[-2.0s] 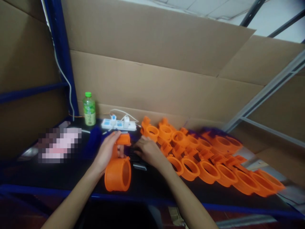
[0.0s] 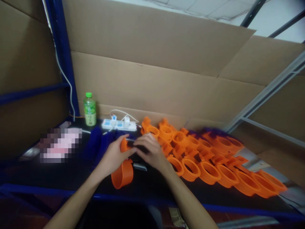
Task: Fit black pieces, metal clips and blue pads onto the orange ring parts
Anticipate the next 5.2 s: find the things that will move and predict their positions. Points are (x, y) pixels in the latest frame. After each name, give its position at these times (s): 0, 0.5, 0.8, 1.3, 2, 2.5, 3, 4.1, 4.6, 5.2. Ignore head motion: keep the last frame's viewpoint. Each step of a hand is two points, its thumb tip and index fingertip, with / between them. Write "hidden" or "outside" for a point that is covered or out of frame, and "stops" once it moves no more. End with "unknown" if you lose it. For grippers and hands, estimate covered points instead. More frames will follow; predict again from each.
orange plastic ring part: (122, 168) (124, 172) (123, 173) (123, 165) (112, 157) (115, 157) (115, 160) (121, 159) (119, 165) (116, 168)
small black piece: (132, 145) (131, 145) (130, 146) (125, 139) (108, 130) (111, 129) (113, 131) (114, 133) hidden hidden
left hand: (135, 149)/(131, 134) (136, 148)/(131, 135) (135, 147)/(129, 134) (128, 136)/(128, 135) (104, 124)/(113, 128) (111, 124)/(114, 126) (112, 126)/(115, 129) (122, 130)/(118, 129) (122, 132)/(122, 132) (123, 132)/(122, 132)
right hand: (135, 148)/(134, 145) (134, 149)/(131, 145) (135, 148)/(133, 147) (136, 147)/(134, 141) (127, 142)/(125, 142) (122, 141)/(123, 143) (121, 141)/(121, 141) (129, 133)/(129, 130) (127, 139)/(126, 137) (128, 141)/(125, 137)

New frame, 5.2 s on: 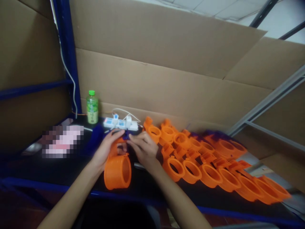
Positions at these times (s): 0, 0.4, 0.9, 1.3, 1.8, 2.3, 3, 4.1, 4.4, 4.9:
orange plastic ring part: (118, 167) (117, 167) (125, 162) (124, 161) (109, 142) (108, 144) (113, 143) (115, 146) (118, 151) (119, 152)
small blue pad: (126, 136) (125, 138) (126, 132) (126, 133) (102, 119) (100, 120) (104, 121) (108, 126) (117, 133) (117, 135)
long blue pad: hidden hidden hidden hidden hidden hidden (121, 128) (123, 131) (129, 141) (130, 145)
left hand: (125, 131)/(124, 131) (126, 132)/(123, 131) (124, 130)/(124, 128) (119, 126)/(121, 130) (101, 117)/(107, 118) (98, 118)/(100, 119) (105, 120)/(103, 118) (116, 127)/(107, 117) (126, 135)/(118, 121) (127, 140)/(119, 123)
right hand: (130, 141)/(127, 137) (128, 143)/(126, 137) (130, 138)/(127, 130) (131, 138)/(128, 130) (126, 136)/(123, 131) (107, 139)/(112, 133) (120, 130)/(121, 123) (120, 138)/(125, 131) (128, 127)/(129, 129) (127, 129)/(126, 128)

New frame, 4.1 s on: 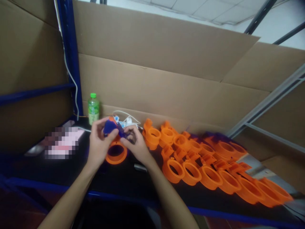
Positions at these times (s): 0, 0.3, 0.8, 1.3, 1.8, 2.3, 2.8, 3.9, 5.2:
orange plastic ring part: (116, 148) (119, 152) (119, 153) (120, 152) (121, 153) (121, 155) (122, 155) (122, 154) (124, 153)
small blue pad: (109, 128) (117, 134) (118, 136) (120, 138) (121, 137) (122, 138) (123, 138) (121, 135) (120, 136)
long blue pad: (123, 133) (129, 143) (131, 146) (132, 147) (132, 147) (133, 149) hidden (134, 148) (135, 146)
left hand: (117, 128)/(108, 119) (127, 136)/(119, 123) (127, 141)/(120, 125) (128, 143)/(121, 126) (128, 142)/(120, 127) (129, 143)/(122, 128) (130, 144)/(123, 129) (127, 138)/(120, 126) (126, 140)/(121, 127)
right hand: (120, 139)/(125, 133) (128, 129)/(129, 131) stops

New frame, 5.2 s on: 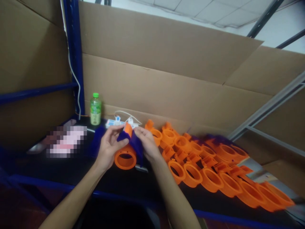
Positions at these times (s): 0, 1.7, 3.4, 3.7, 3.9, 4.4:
orange plastic ring part: (126, 153) (187, 132) hidden (206, 144) stops
small blue pad: (122, 136) (174, 116) hidden hidden hidden hidden
long blue pad: (137, 146) (184, 119) hidden (205, 135) stops
left hand: (128, 140)/(124, 127) (127, 135)/(122, 125) (130, 138)/(132, 135) stops
right hand: (134, 128)/(132, 132) (185, 133)/(188, 122) unknown

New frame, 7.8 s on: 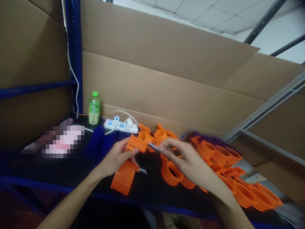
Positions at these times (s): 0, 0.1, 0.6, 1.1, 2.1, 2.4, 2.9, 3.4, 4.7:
orange plastic ring part: (126, 170) (125, 171) (125, 174) (126, 173) (124, 163) (124, 163) (123, 165) (129, 163) (117, 156)
silver metal clip: (153, 147) (153, 147) (148, 145) (139, 140) (129, 130) (130, 130) (132, 131) (132, 130) hidden
small black piece: hidden hidden hidden hidden hidden hidden hidden (150, 138) (118, 127)
left hand: (139, 148)/(140, 145) (139, 149)/(140, 146) (141, 151)/(143, 148) (140, 148)/(141, 147) (131, 138)/(130, 138) (129, 135)/(129, 141) (130, 135)/(131, 142) (134, 137)/(133, 135) (116, 125)/(120, 129)
right hand: (160, 145)/(162, 152) (160, 145)/(161, 152) (155, 144)/(154, 149) (146, 139)/(145, 143) (149, 156)/(148, 153) (149, 157)/(148, 155) (150, 157)/(149, 155) (153, 141)/(153, 137) (134, 127)/(131, 126)

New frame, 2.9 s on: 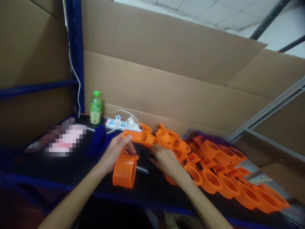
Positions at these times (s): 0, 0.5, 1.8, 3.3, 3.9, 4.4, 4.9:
orange plastic ring part: (125, 164) (131, 162) (119, 155) (126, 163) (119, 163) (121, 162) (118, 163)
silver metal clip: (134, 130) (134, 130) hidden (124, 130) hidden hidden hidden
small black piece: hidden (152, 137) (120, 126) (127, 134) (124, 132) (123, 133) (124, 135)
small blue pad: hidden hidden hidden hidden (135, 131) (132, 134) (131, 136)
left hand: (132, 135)/(132, 142) (135, 137)/(135, 134) (118, 125)/(122, 128) (127, 130)/(127, 130) (122, 127)/(131, 135) (123, 128)/(128, 131) (124, 130)/(126, 136)
right hand: (152, 157)/(151, 154) (155, 141)/(155, 137) (136, 127)/(133, 125) (133, 131)/(133, 127) (134, 137)/(132, 126) (133, 138)/(132, 128) (131, 140)/(130, 130)

